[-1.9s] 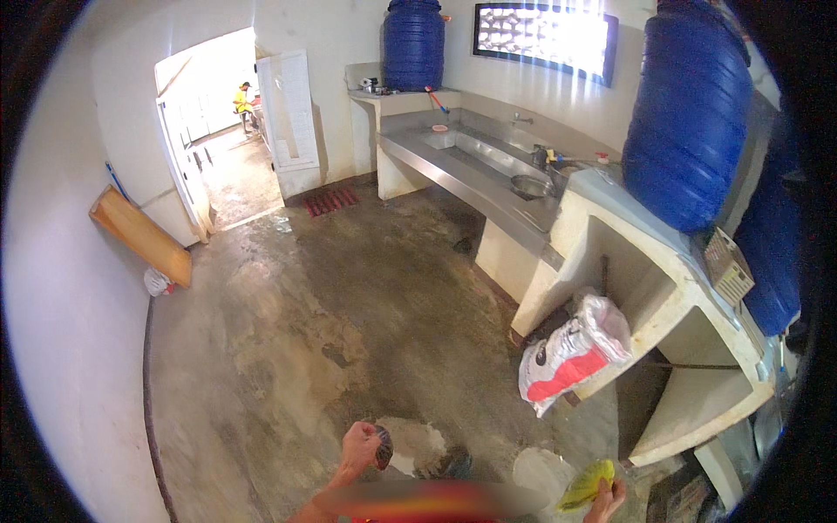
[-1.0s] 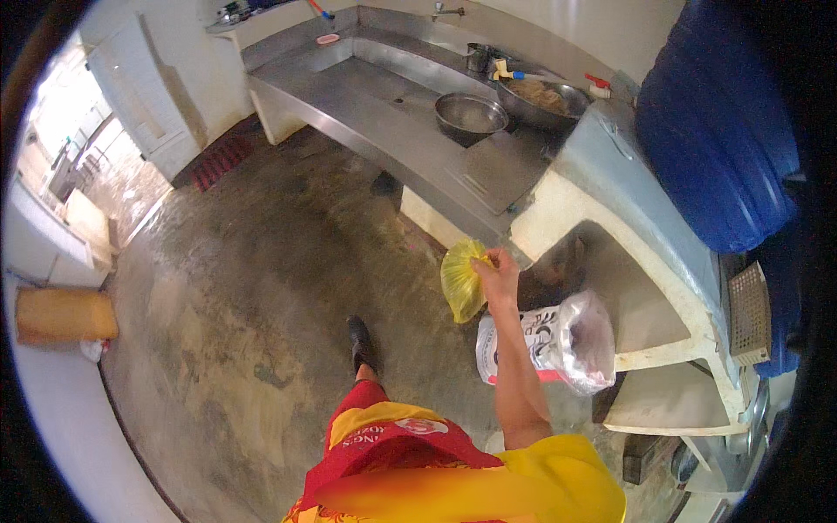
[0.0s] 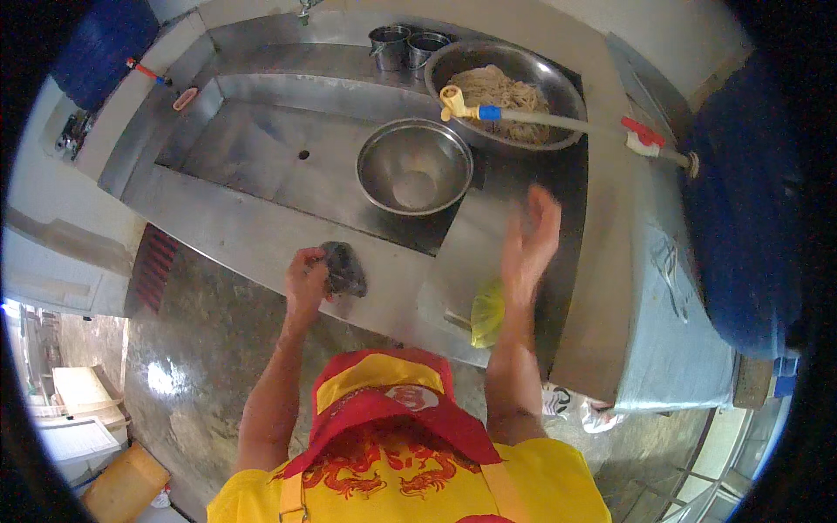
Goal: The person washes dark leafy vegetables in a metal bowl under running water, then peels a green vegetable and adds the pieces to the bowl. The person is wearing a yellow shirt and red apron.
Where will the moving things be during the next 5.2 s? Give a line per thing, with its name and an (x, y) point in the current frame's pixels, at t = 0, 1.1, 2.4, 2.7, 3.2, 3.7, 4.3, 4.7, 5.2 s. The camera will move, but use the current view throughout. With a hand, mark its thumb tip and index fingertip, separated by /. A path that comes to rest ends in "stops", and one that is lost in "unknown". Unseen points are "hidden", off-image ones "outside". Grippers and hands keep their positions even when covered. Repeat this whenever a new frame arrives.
clear plastic bag: (343, 269) (343, 251) stops
left hand: (321, 264)/(320, 253) (346, 186)/(346, 194) (393, 201)/(402, 187) (437, 192)/(432, 181) (410, 199)/(410, 184) (379, 220)/(395, 207) (378, 180)/(387, 170) (439, 214)/(443, 208) (388, 199)/(400, 189)
right hand: (514, 207)/(535, 190) (457, 158)/(457, 154) (457, 159)/(465, 154) (455, 150)/(463, 146) (457, 153)/(462, 145) (441, 138)/(446, 126) (454, 155)/(459, 133) (449, 147)/(459, 126) (456, 152)/(456, 127)

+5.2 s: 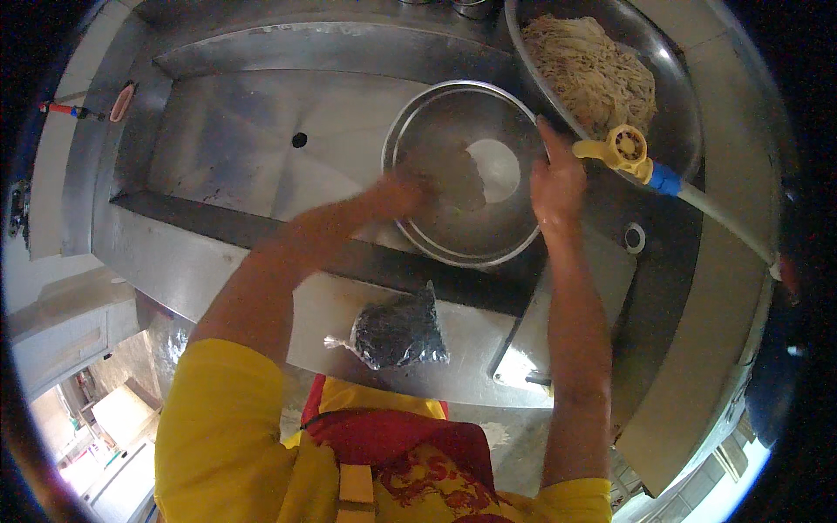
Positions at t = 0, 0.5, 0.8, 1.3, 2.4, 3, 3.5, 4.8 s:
clear plastic bag: (399, 332) (399, 332) (399, 332) (399, 332) (549, 261) (516, 226) (486, 207) (491, 201)
steel mixing bowl: (466, 173) (488, 203) (438, 179) (379, 149) (482, 182) stops
left hand: (432, 198)/(446, 182) (402, 174)/(396, 181) (426, 89)/(415, 96) (478, 53)/(439, 39) (506, 263)/(511, 242) (509, 202)/(513, 190) (487, 190)/(488, 182) (484, 183)/(477, 179)
right hand: (543, 158)/(544, 118) (563, 190)/(562, 175) (519, 213)/(516, 201) (476, 196)/(476, 190) (582, 249)/(573, 233) (522, 196)/(552, 175) (500, 201)/(507, 188) (498, 233)/(492, 196)

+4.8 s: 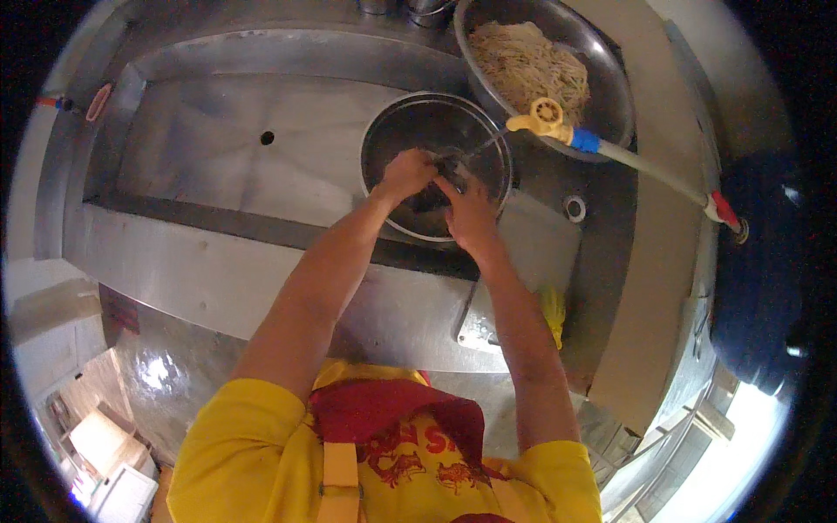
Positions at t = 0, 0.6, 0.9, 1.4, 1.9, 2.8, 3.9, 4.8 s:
clear plastic bag: (439, 183) (441, 194) (446, 188) (436, 190) (439, 191) (454, 176) (467, 155) (458, 159)
left hand: (432, 168)/(426, 166) (446, 183)/(441, 176) (442, 189)/(436, 183) (427, 174)/(420, 170) (417, 183)/(412, 178) (434, 164)/(437, 143) (474, 123)/(477, 122) (467, 129)/(473, 123)
right hand: (447, 211)/(439, 178) (446, 212)/(439, 186) (442, 206)/(445, 195) (443, 215)/(446, 208) (461, 201)/(471, 202) (474, 167)/(467, 159) (472, 169)/(475, 162) (478, 177)/(480, 163)

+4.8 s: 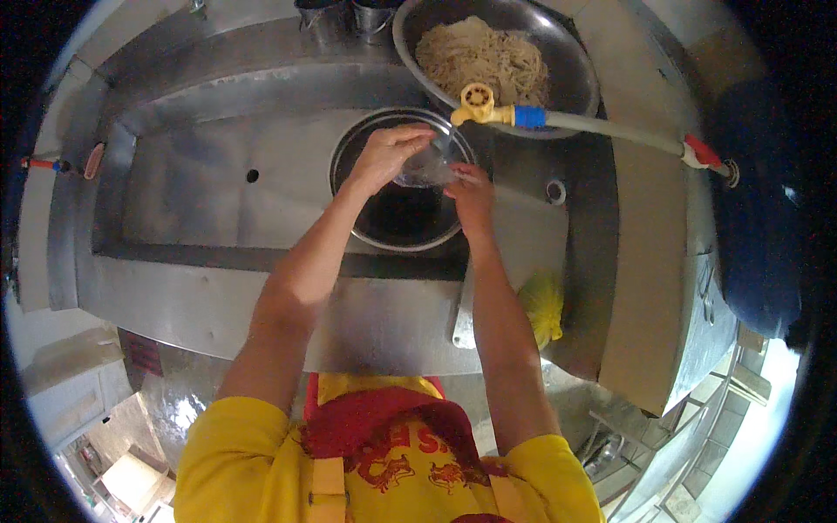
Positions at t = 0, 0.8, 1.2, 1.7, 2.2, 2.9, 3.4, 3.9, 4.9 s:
clear plastic bag: (426, 165) (425, 172) (430, 175) (430, 219) (556, 384) hidden hidden hidden hidden
left hand: (425, 134)/(432, 127) (380, 152)/(371, 146) (399, 191)/(397, 183) (430, 248)/(429, 233) (540, 390)/(555, 385) (592, 358)/(599, 351) (496, 386)/(501, 374) (385, 171)/(391, 166) (441, 155)/(446, 145)
right hand: (453, 178)/(453, 165) (456, 165)/(462, 163) (474, 177)/(478, 179) (422, 239)/(424, 230) (517, 406)/(513, 390) (479, 465)/(476, 463) (561, 409)/(554, 402) (484, 230)/(465, 227) (402, 174)/(400, 167)

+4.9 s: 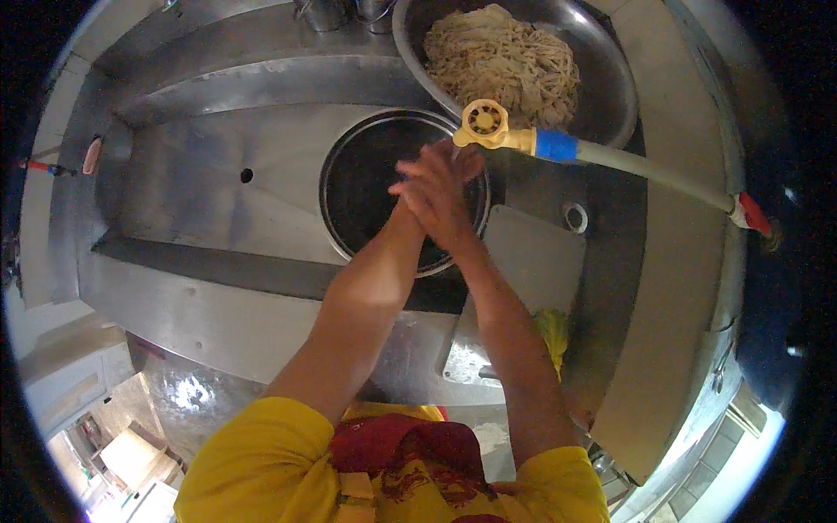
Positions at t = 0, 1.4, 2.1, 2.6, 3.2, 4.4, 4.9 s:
dark leafy vegetables: (386, 207) (420, 211) (422, 195) (419, 210) (407, 220) (409, 202) (411, 222)
left hand: (452, 162)/(458, 151) (410, 222)/(420, 199) (430, 164)/(413, 162) (423, 176)/(414, 180) (397, 197)/(391, 198) (415, 170)/(397, 169) (401, 188)/(405, 192)
right hand: (401, 191)/(399, 182) (427, 192)/(440, 174) (435, 162)/(443, 154) (425, 184)/(431, 184) (404, 204)/(417, 195) (409, 182)/(418, 173) (411, 197)/(422, 199)

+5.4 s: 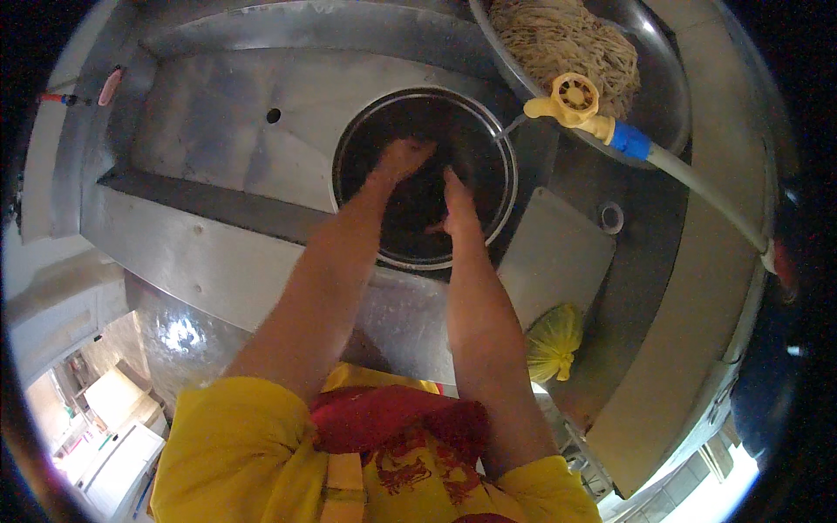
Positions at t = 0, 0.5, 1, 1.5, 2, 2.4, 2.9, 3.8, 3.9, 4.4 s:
dark leafy vegetables: (424, 186) (438, 166) (446, 192) (440, 186) (453, 180) (431, 192) (448, 170) (449, 194) (441, 185) (454, 197)
left hand: (436, 151)/(427, 149) (442, 133)/(429, 128) (436, 160)/(442, 165) (471, 144)/(456, 134) (472, 151)/(454, 147) (423, 153)/(417, 154) (462, 136)/(450, 133) (480, 157)/(466, 149) (475, 146)/(469, 138) (462, 176)/(459, 169)
right hand: (446, 164)/(446, 173) (448, 147)/(463, 139) (445, 168)/(455, 173) (462, 188)/(458, 192) (454, 167)/(466, 163) (444, 170)/(451, 170) (446, 153)/(463, 135) (466, 181)/(481, 170) (469, 183)/(473, 185) (466, 166)/(466, 169)

